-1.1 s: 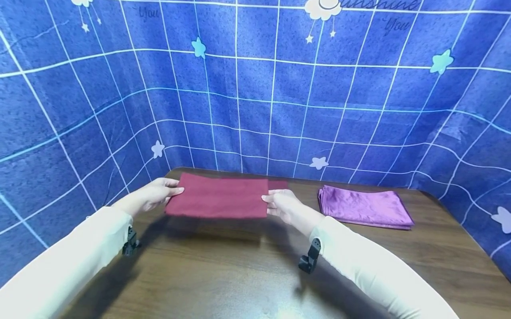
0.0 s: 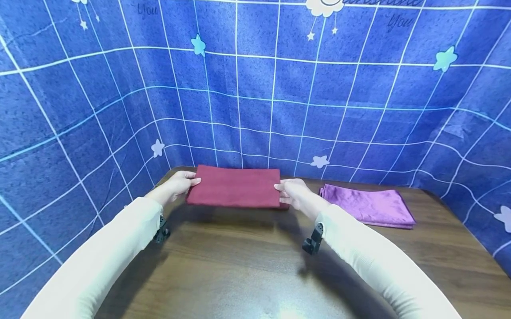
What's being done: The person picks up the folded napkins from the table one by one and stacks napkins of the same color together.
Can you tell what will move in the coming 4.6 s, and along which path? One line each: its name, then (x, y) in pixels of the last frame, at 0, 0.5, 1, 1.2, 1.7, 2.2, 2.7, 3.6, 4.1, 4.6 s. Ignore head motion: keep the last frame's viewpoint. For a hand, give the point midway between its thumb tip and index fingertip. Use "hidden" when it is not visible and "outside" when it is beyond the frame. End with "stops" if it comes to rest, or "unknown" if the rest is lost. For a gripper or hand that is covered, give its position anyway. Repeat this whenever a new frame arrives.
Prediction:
folded maroon napkin: (236, 187) (241, 185) (242, 182) (244, 180) (249, 175) (252, 177) (254, 182) (253, 188) stops
left hand: (196, 179) (201, 177) (205, 175) (208, 172) (211, 165) (214, 168) (217, 172) (220, 179) stops
right hand: (270, 184) (274, 181) (275, 179) (276, 178) (279, 176) (281, 177) (282, 181) (281, 187) stops

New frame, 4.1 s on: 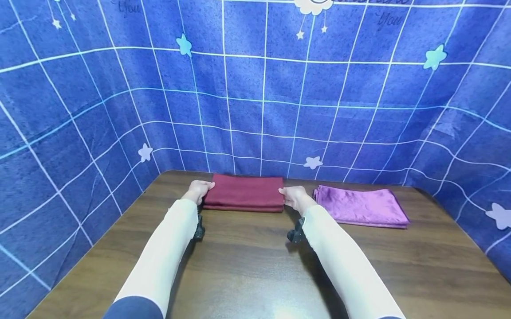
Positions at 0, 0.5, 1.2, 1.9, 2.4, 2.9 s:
left hand: (210, 183) (210, 184) (207, 185) (203, 185) (197, 185) unknown
right hand: (273, 190) (273, 190) (274, 189) (279, 189) (283, 184) unknown

